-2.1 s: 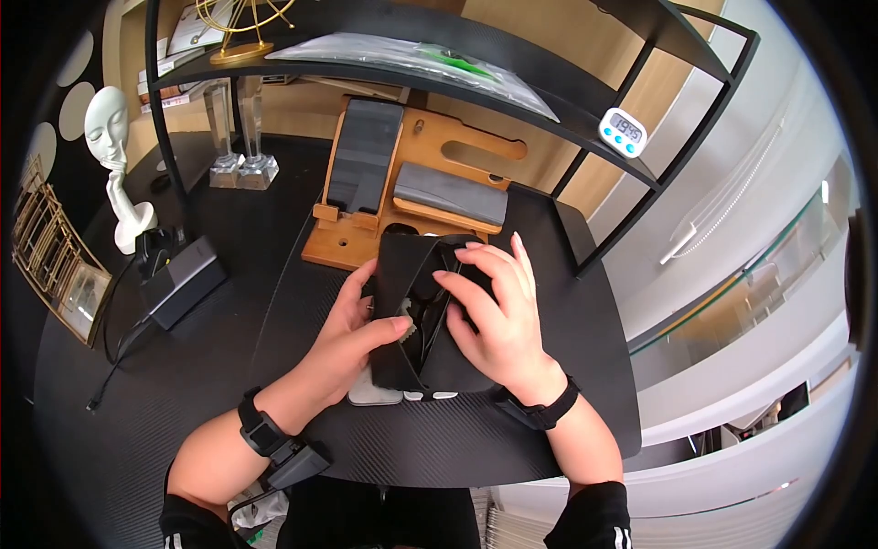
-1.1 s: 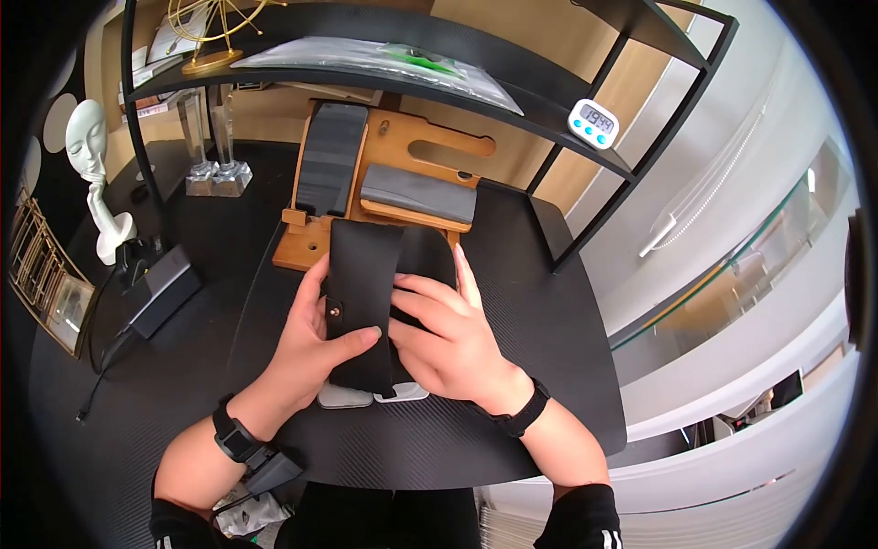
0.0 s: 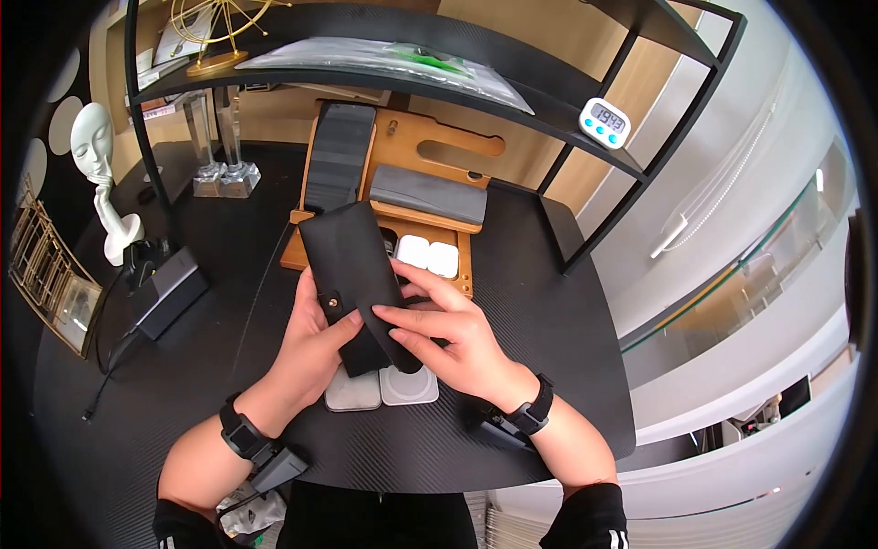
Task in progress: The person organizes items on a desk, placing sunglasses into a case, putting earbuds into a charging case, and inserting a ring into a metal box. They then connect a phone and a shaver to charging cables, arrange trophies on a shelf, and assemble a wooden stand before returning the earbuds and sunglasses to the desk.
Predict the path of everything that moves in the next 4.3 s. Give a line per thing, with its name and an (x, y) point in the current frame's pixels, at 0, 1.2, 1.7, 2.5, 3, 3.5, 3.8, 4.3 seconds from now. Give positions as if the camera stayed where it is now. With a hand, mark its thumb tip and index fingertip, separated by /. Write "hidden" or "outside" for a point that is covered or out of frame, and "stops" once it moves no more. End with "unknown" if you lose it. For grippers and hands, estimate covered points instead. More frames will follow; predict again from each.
black leather glasses case: (357, 288) (355, 294) (381, 311) (391, 323) (395, 327) (394, 328) (388, 322) (352, 289)
left hand: (364, 312)/(346, 255) (368, 307)/(350, 261) (390, 347)/(378, 286) unknown
right hand: (399, 336)/(380, 310) (439, 301)/(438, 292) (390, 379)/(371, 342) (400, 339)/(404, 334) (397, 346)/(407, 341) (401, 344)/(414, 337) (404, 331)/(428, 281) (402, 327)/(431, 261)

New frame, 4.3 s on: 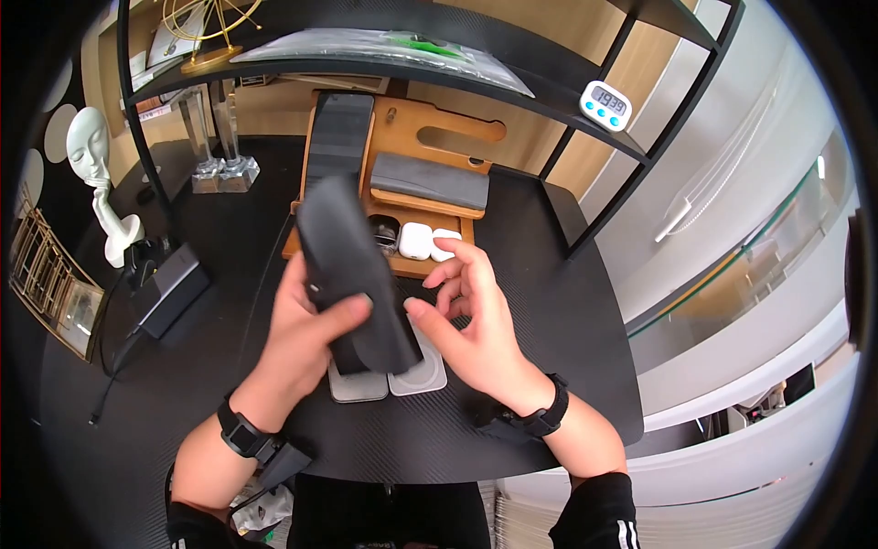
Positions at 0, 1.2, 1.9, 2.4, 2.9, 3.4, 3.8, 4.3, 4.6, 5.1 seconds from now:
black leather glasses case: (355, 277) (332, 264) (335, 261) (356, 269) (372, 276) (372, 280) (373, 281) (376, 281) (374, 276) (387, 276)
slim gray power bank: (358, 383) (345, 380) (464, 342) (513, 242) (484, 234) (492, 229) stops
slim white power bank: (421, 365) (431, 358) (535, 361) (560, 270) (537, 239) (530, 238) stops
left hand: (369, 302)/(346, 245) (324, 268)/(334, 242) (325, 271)/(334, 243) (350, 287)/(355, 251) (367, 295)/(372, 263) (366, 299)/(373, 263) (371, 301)/(372, 263) (377, 301)/(372, 262) (376, 300)/(365, 252) (349, 277)/(372, 253)
right hand: (408, 314)/(435, 246) (330, 402)/(350, 337) (453, 378)/(456, 324) (496, 245)/(508, 228) (481, 220)/(490, 202) (508, 241)/(540, 236) unknown

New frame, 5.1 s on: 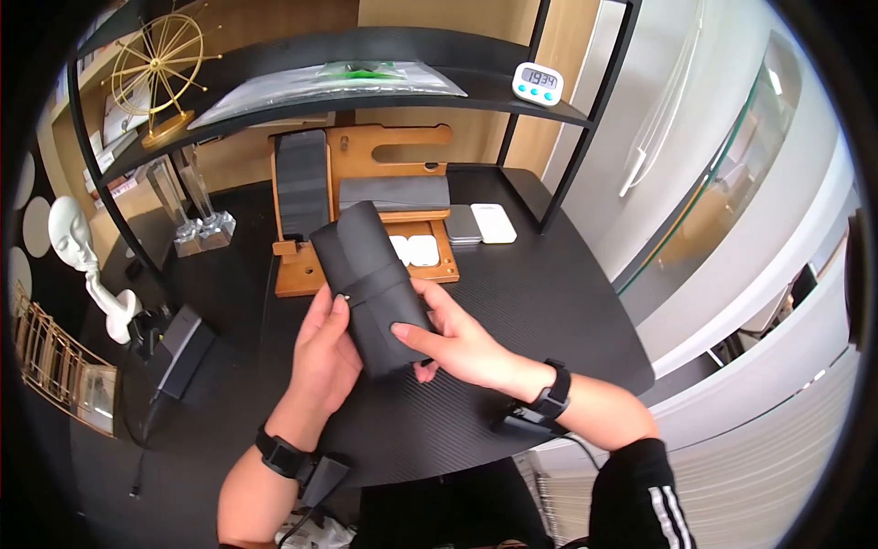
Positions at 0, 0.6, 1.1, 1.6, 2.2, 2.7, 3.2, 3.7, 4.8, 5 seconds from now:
black leather glasses case: (373, 288) (380, 300) (379, 304) (375, 305) (375, 306) (374, 307) (409, 261) (544, 209) (529, 211) (527, 209)
left hand: (341, 297)/(355, 271) (348, 304)/(343, 271) (367, 315)/(361, 295) (363, 319)/(353, 308) (366, 315)/(360, 301) (368, 318)/(362, 305) (366, 309)/(355, 274) (361, 310)/(359, 287) (357, 306)/(364, 290) (355, 307)/(365, 290)
right hand: (395, 330)/(396, 293) (402, 333)/(392, 304) (400, 339)/(388, 311) (396, 342)/(387, 314) (395, 343)/(386, 314) (396, 344)/(386, 314) (429, 297)/(421, 271) (552, 227)/(549, 220) (542, 225)/(551, 220) (543, 226)/(552, 219)

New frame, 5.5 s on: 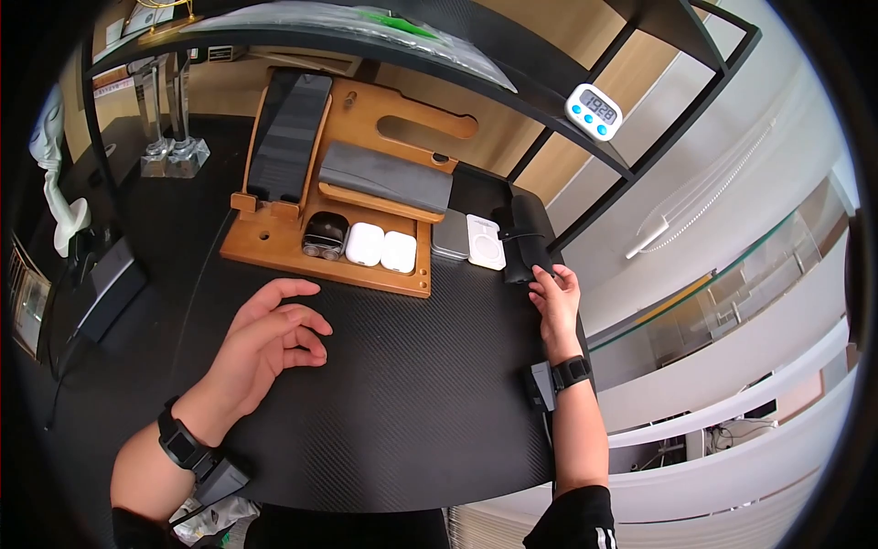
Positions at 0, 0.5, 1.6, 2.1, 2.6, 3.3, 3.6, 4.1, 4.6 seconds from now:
large gray and black power bank: (110, 288) (110, 288) (110, 288) (110, 288) (110, 288) (110, 288) (117, 285) (115, 287) (176, 349)
left hand: (296, 308)/(316, 291) (297, 308)/(315, 292) (285, 297)/(291, 290) (282, 297)/(287, 289) (257, 277)/(271, 276) (131, 307)/(121, 234) (118, 329)/(101, 259) (111, 326)/(100, 262) (161, 394)/(158, 324)
right hand: (538, 267)/(553, 266) (537, 268)/(551, 264) (577, 270)/(573, 293) (458, 258)/(472, 303) (284, 265)/(298, 305) (266, 272)/(289, 305) (259, 277)/(283, 307) (255, 283)/(280, 307) (232, 315)/(230, 281)

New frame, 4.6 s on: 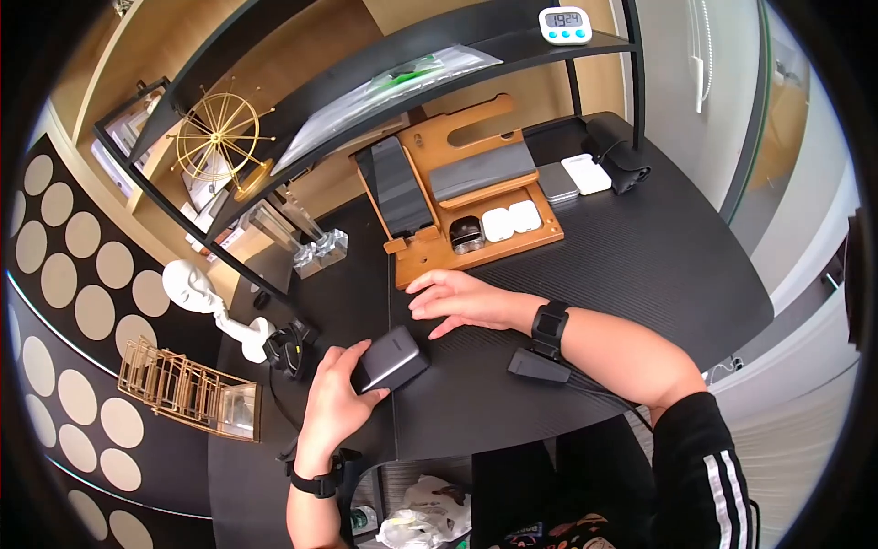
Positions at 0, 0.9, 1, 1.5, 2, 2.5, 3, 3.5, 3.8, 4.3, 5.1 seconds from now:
large gray and black power bank: (386, 362) (406, 372) (405, 371) (405, 372) (402, 372) (403, 371) (401, 370) (398, 372) (390, 374) stops
black headband device: (289, 349) (291, 342) (291, 341) (290, 342) (308, 341) (310, 345) (311, 346) (308, 345) (308, 349) (305, 351) (315, 361)
black cable with yellow tag: (272, 384) (272, 384) (272, 384) (272, 384) (272, 384) (272, 384) (272, 384) (272, 384) (272, 384) (272, 384) (273, 345)
left hand: (380, 395)/(366, 345) (304, 362)/(283, 350) (306, 366)/(287, 352) (313, 370)/(295, 361) (312, 350)/(296, 337) (331, 368)/(312, 345) (336, 367)/(316, 348) (334, 369)/(315, 350) (329, 370)/(313, 354) (331, 375)/(315, 357) (279, 357)/(272, 361)
right hand: (419, 311)/(409, 296) (433, 384)/(398, 345) (434, 384)/(400, 347) stops

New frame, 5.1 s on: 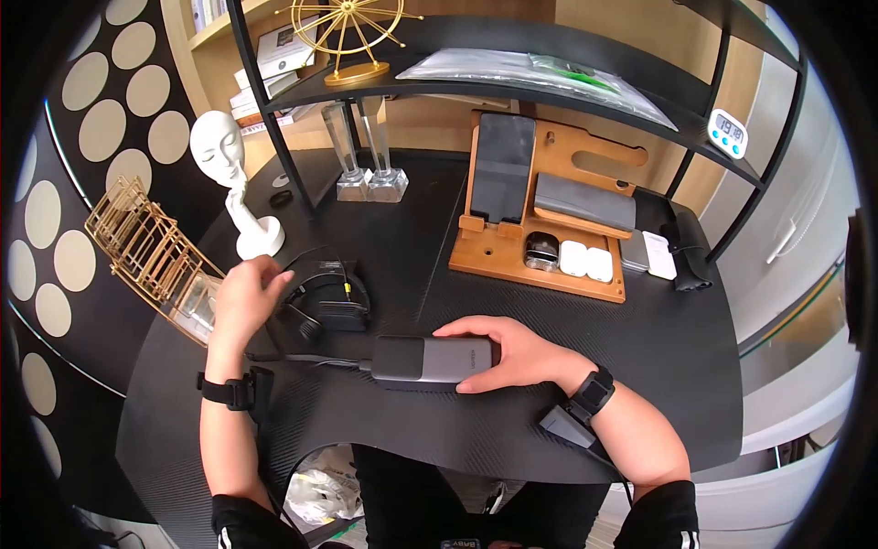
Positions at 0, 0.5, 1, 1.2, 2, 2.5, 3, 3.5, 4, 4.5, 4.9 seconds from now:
large gray and black power bank: (432, 361) (426, 361) (426, 362) (428, 361) (435, 360) (445, 364) (440, 362) (433, 372) (435, 382) (411, 315) (348, 263)
black cable with yellow tag: (292, 262) (279, 275) (266, 247) (255, 220) (507, 406) (459, 294) (422, 223) (420, 241) (433, 221) (435, 226) (422, 232)
left hand: (289, 277)/(276, 276) (264, 309)/(261, 286) (253, 274)/(257, 251) (248, 249)/(250, 228) (436, 427)/(456, 422) (422, 387)/(431, 387) (427, 402)/(448, 335) (421, 401)/(425, 351) (422, 407)/(434, 357) (420, 362)/(386, 299) (373, 306)/(334, 247)
right hand: (464, 389)/(437, 337) (462, 392)/(437, 337) (462, 392)/(437, 336) (463, 390)/(438, 337) (462, 350)/(442, 328) (499, 284)/(490, 299) (478, 320)/(516, 323) (488, 334)/(464, 325) (468, 325)/(482, 348) (487, 296)/(475, 341) (463, 373)/(490, 361)

